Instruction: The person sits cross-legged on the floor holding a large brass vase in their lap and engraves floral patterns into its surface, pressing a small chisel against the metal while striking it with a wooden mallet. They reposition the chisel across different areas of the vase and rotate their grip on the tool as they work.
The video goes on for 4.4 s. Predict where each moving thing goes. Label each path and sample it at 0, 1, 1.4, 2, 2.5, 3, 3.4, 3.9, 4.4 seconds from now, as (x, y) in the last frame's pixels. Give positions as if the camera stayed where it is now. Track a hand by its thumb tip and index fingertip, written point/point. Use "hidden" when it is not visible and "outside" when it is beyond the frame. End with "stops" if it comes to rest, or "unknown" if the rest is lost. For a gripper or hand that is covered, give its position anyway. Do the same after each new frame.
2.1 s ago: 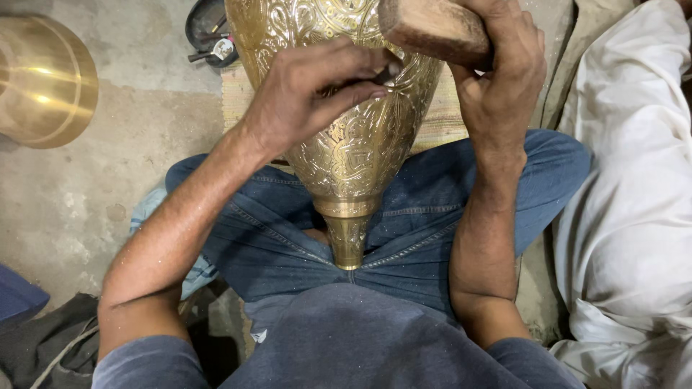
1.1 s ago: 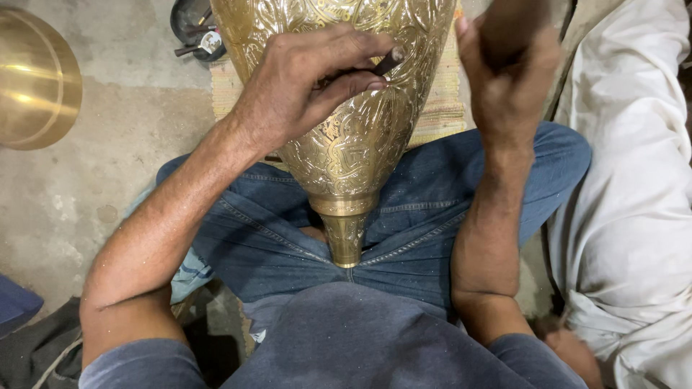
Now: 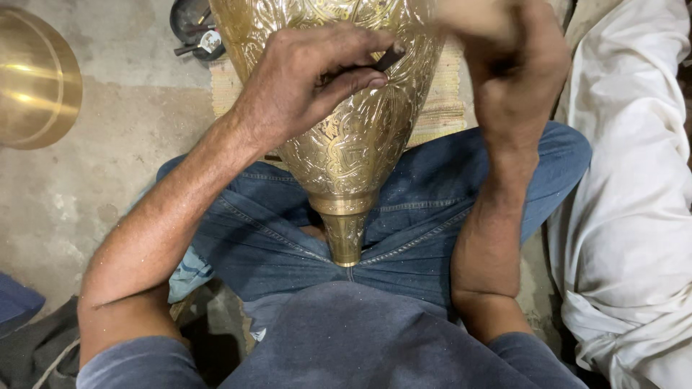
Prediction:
small metal chisel: (388, 58) (391, 57) (391, 55) (391, 60) (395, 54) (390, 38) (395, 53) stops
wooden mallet stick: (479, 24) (508, 25) (473, 23) (443, 33) (483, 21) (492, 21) (546, 23) (522, 23) (513, 28)
left hand: (380, 87)/(386, 50) (379, 85)/(391, 48) (381, 81)/(391, 43) (383, 82)/(389, 47) (380, 81)/(387, 47) (383, 72)/(388, 35) (384, 79)/(394, 40) (380, 75)/(386, 41) (381, 75)/(388, 38)
right hand: (469, 27)/(503, 17) (455, 37)/(484, 27) (463, 32)/outside (453, 36)/(490, 13) (465, 37)/(499, 11) (466, 33)/outside (482, 21)/(515, 7) (472, 34)/(492, 28) (462, 40)/(491, 30)

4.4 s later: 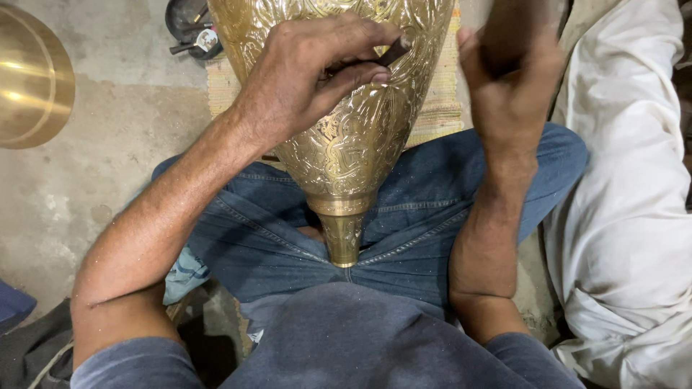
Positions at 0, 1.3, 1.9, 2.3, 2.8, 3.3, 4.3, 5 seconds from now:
large engraved brass vase: (336, 103) (336, 103) (336, 103) (336, 103) (336, 103) (336, 103) (331, 80) (355, 70)
small metal chisel: (394, 52) (395, 52) (394, 55) (394, 49) (399, 46) (399, 50) outside (256, 80)
wooden mallet stick: (514, 30) (502, 31) (514, 29) (509, 26) (478, 22) (518, 32) (451, 16) (431, 37)
left hand: (381, 76)/(388, 39) (383, 81)/(388, 49) (383, 79)/(392, 39) (381, 77)/(390, 38) (388, 74)/(395, 35) (387, 77)/(393, 40) (222, 28)/outside (269, 93)/(257, 75)
right hand: (462, 41)/(491, 32) (476, 35)/(504, 23) (473, 42)/(495, 23) (488, 39)/(523, 4) (475, 37)/(510, 12) (481, 55)/(491, 40) (393, 87)/(458, 24) (398, 115)/(478, 25)

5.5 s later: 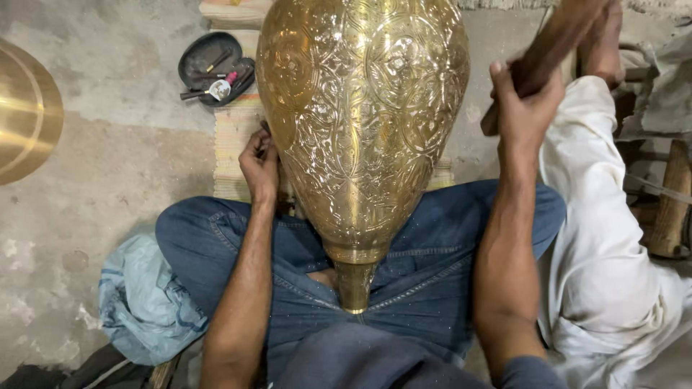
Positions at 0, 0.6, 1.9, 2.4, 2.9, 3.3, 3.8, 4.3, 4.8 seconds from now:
large engraved brass vase: (360, 121) (365, 117) (352, 116) (344, 111) (361, 121) stops
small metal chisel: (265, 128) (264, 115) hidden (237, 109) (245, 108) (253, 107) stops
wooden mallet stick: (543, 56) (503, 47) (484, 62) (471, 55) (488, 61) (483, 54) (492, 61) (485, 61) (484, 61)
left hand: (274, 139)/(270, 125) (276, 123)/(280, 109) (271, 95)/(275, 86) (251, 105)/(249, 104) (276, 106)/(284, 96) (261, 107)/(267, 108) (260, 105)/(267, 104) (265, 108)/(270, 98) (266, 109)/(271, 100)
right hand: (492, 69)/(514, 64) (475, 58)/(474, 66) (466, 60)/(457, 76) (458, 63)/(442, 74) (474, 63)/(454, 65) (476, 63)/(453, 57) (486, 53)/(464, 49) (479, 57)/(461, 49) (477, 57)/(462, 46)

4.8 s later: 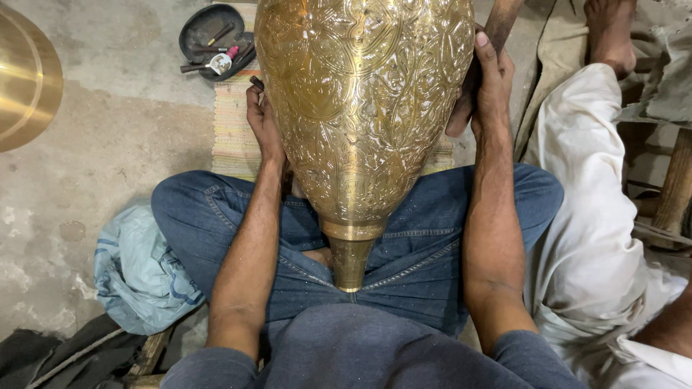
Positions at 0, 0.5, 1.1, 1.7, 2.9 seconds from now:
large engraved brass vase: (362, 102) (359, 100) (360, 100) (373, 104) (344, 92)
small metal chisel: (257, 83) (257, 84) (258, 86) hidden (232, 79)
wooden mallet stick: (490, 45) (489, 45) (493, 45) (510, 45) (464, 23)
left hand: (267, 89)/(273, 79) (268, 87)/(273, 81) (276, 87)/(277, 85) (282, 86)/(295, 74) (240, 75)/(246, 72)
right hand: (482, 41)/(469, 30) (480, 43)/(467, 34) (479, 51)/(468, 43) (494, 54)/(477, 51) (459, 12)/(438, 26)

